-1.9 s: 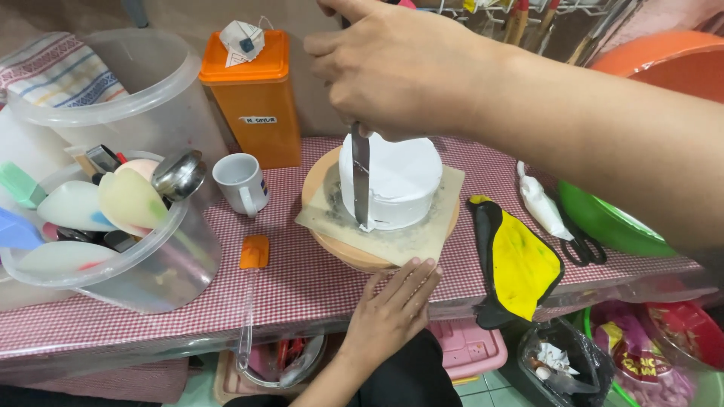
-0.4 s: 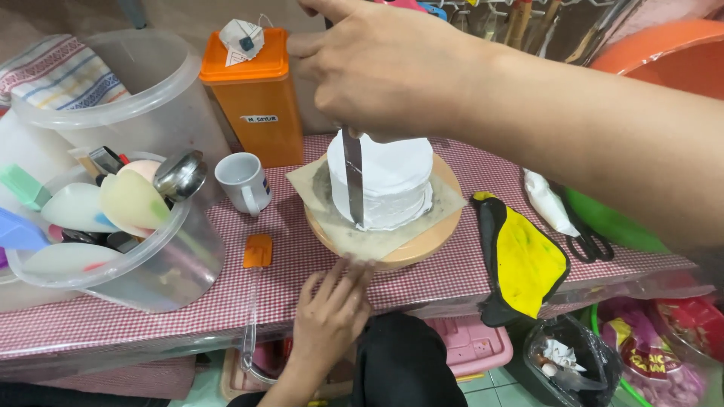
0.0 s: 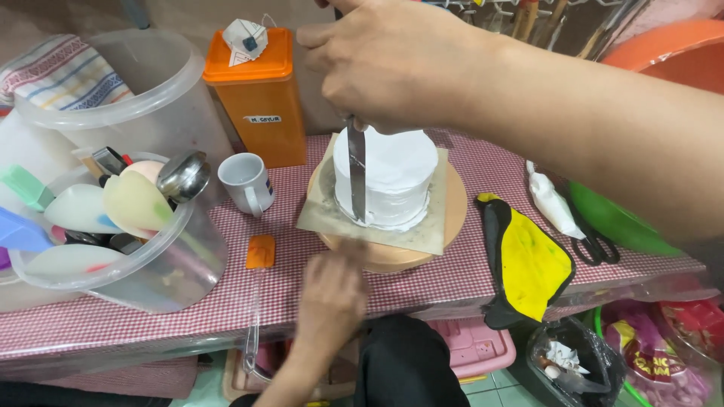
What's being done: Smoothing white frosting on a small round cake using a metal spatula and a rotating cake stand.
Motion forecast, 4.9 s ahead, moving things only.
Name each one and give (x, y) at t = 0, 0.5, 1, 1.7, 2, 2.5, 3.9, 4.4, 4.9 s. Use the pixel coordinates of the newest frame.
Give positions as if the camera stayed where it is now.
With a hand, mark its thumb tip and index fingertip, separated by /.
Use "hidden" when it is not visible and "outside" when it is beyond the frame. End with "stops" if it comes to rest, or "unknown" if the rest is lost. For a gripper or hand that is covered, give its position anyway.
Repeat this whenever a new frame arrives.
metal icing spatula with black handle: (356, 156) (362, 158) (369, 155) (373, 157) (375, 159) (368, 161) stops
round wooden rotating cake stand: (387, 257) (361, 250) (387, 255) (363, 248) (400, 259) (375, 255) (382, 260) (398, 256) (378, 253)
left hand: (352, 276)/(365, 245) (391, 295)/(407, 263) (306, 260)/(319, 238) (411, 298)/(429, 264) (357, 292)/(374, 268) (443, 309)/(450, 268) (431, 300)/(450, 269) (346, 290)/(358, 266) (439, 294)/(452, 259)
right hand: (363, 91)/(376, 98) (365, 93)/(380, 98) (377, 92)/(390, 95) (378, 96)/(395, 96) (378, 103)/(396, 100) (374, 99)/(384, 101) (366, 92)/(365, 109) (371, 95)/(368, 109) (367, 95)/(375, 101)

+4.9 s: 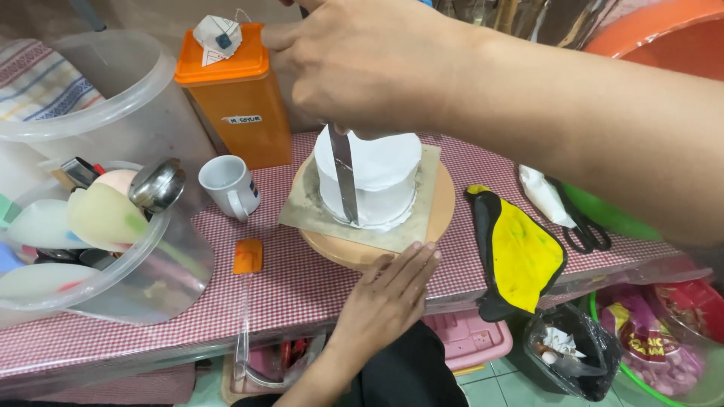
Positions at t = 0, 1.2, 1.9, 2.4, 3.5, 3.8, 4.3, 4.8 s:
metal icing spatula with black handle: (342, 161) (356, 156) (348, 164) (350, 166) (350, 160) (347, 160) (356, 158) (521, 165)
round wooden rotating cake stand: (362, 253) (345, 246) (354, 256) (387, 259) (373, 254) (359, 252) (375, 251) (341, 247)
left hand: (426, 292)/(437, 256) (393, 289)/(405, 263) (427, 308)/(441, 270) (354, 316)/(350, 282) (315, 254)/(302, 238) (421, 289)/(431, 256) (332, 264)/(332, 250) (329, 293)/(335, 267)
right hand: (337, 92)/(345, 98) (347, 91)/(366, 90) (343, 93)/(348, 97) (338, 94)/(347, 112) (351, 91)/(362, 108) (343, 91)/(355, 107) (353, 85)/(368, 101) (612, 134)/(590, 112)

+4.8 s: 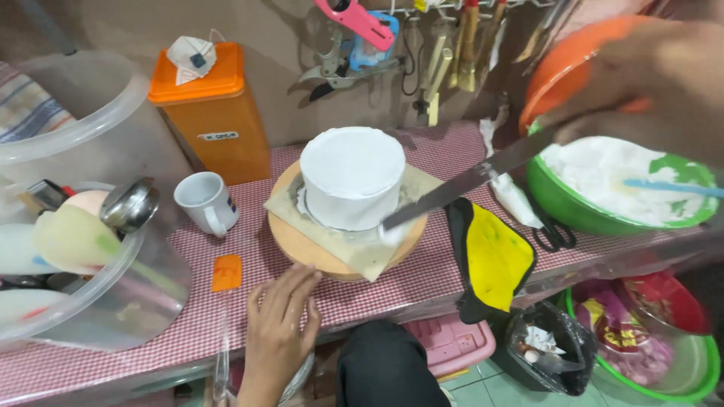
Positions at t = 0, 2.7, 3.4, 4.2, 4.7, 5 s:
metal icing spatula with black handle: (486, 172) (685, 247) (430, 127) (388, 121) (383, 165) (362, 119)
round wooden rotating cake stand: (322, 258) (317, 257) (320, 260) (355, 266) (317, 268) (316, 268)
left hand: (312, 303)/(317, 277) (381, 345)/(380, 319) (378, 316)/(374, 270) (314, 306)/(312, 265) (356, 322)/(358, 273) (359, 320)/(364, 280)
right hand: (562, 142)/(543, 122) (712, 312)/(689, 309) (488, 153)/(455, 129) (440, 127)/(413, 117) (451, 161)/(423, 152) (414, 118)/(390, 113)

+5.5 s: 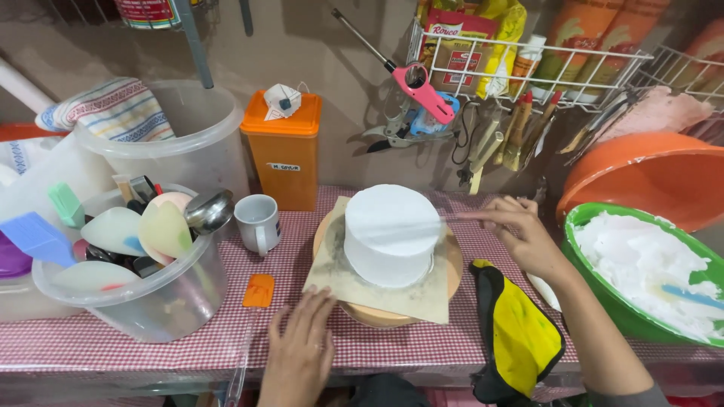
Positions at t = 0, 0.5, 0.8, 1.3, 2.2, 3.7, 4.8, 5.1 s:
metal icing spatula with black handle: (430, 223) (423, 195) (426, 210) (416, 215) (432, 255) outside outside (689, 341)
round wooden rotating cake stand: (380, 317) (423, 308) (406, 311) (395, 310) stops
left hand: (332, 340)/(334, 299) (374, 369)/(401, 332) (357, 358)/(377, 319) (348, 352)/(361, 312) (345, 352)/(359, 310) (354, 354)/(359, 317) (359, 353)/(363, 317) (359, 354)/(364, 315)
right hand: (490, 222)/(461, 213) (487, 206)/(451, 192) (488, 215)/(461, 207) (487, 221)/(443, 207) (502, 260)/(465, 251) outside outside outside/(714, 384)

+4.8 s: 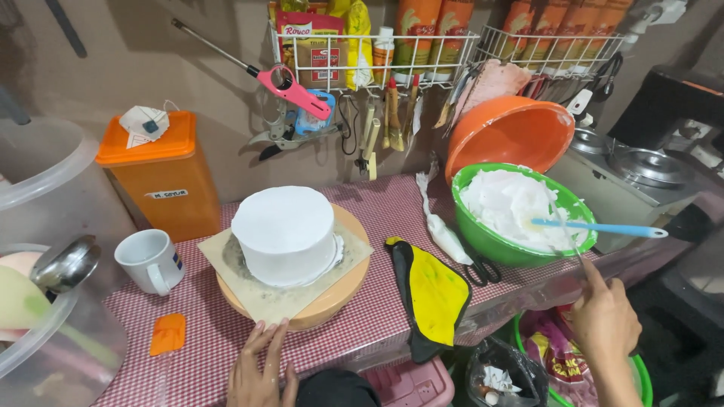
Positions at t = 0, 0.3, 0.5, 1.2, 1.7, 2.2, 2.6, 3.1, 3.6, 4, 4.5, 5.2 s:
metal icing spatula with black handle: (575, 249) (554, 258) (572, 288) (247, 153) (225, 178) (224, 188) (221, 202) (226, 205) (232, 217) (239, 218) (244, 219) (251, 221)
round wooden rotating cake stand: (319, 310) (319, 310) (319, 310) (320, 308) (322, 312) (314, 310) (312, 310) (307, 308) (272, 307) (311, 305) (299, 308) (273, 307)
white frosted cake on square board: (285, 235) (285, 235) (285, 235) (294, 233) (304, 234) (299, 232) (298, 231) (296, 232) (290, 236) (295, 234) (302, 233) (302, 235)
left hand: (289, 359)/(286, 323) (290, 360)/(286, 321) (290, 361)/(288, 321) (395, 310)/(387, 257) (404, 320)/(392, 261) (396, 330)/(386, 268) (392, 329)/(384, 276) (370, 341)/(372, 288) (308, 356)/(323, 311) (267, 358)/(276, 316) (208, 323)/(221, 296) (308, 354)/(325, 317)
right hand: (588, 284)/(587, 258) (575, 320)/(575, 285) (602, 357)/(597, 322) (314, 116)/(267, 109) (205, 156)/(223, 156) (215, 171)/(231, 172) (207, 179)/(236, 172) (212, 191)/(236, 176) (222, 194)/(237, 178) (230, 194)/(249, 180) (236, 189)/(253, 180) (246, 195)/(258, 183)

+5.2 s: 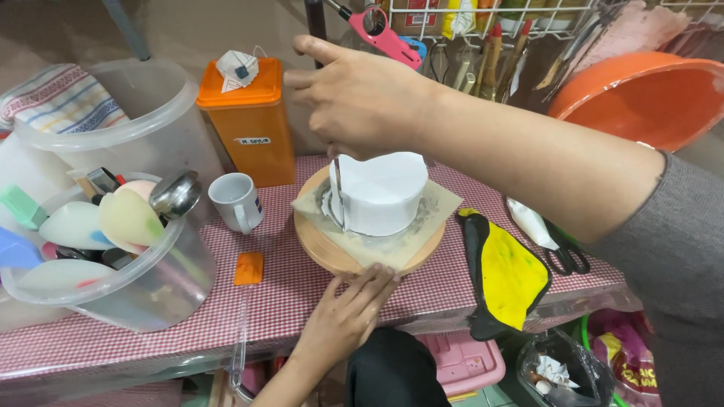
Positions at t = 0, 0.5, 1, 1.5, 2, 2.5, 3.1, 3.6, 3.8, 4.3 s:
round wooden rotating cake stand: (345, 260) (372, 272) (351, 269) (394, 271) (367, 276) (353, 271) (368, 270) (350, 263) (393, 266) (368, 268)
white frosted cake on square board: (379, 193) (380, 197) (376, 200) (375, 204) (369, 207) (369, 205) (367, 201) (371, 200) stops
left hand: (374, 310)/(396, 278) (318, 294)/(332, 273) (414, 326)/(428, 286) (357, 320)/(375, 288) (289, 287)/(304, 271) (404, 314)/(420, 283) (294, 279)/(310, 249) (400, 309)/(407, 273) (366, 306)/(378, 276) (305, 272)/(311, 248)
right hand: (335, 145)/(347, 133) (339, 132)/(345, 139) (330, 132)/(331, 142) (331, 140)/(337, 143) (325, 140)/(336, 144) (322, 140)/(336, 144) (324, 133)/(341, 140) (326, 127)/(327, 142) (329, 125)/(339, 137) (342, 129)/(343, 138)

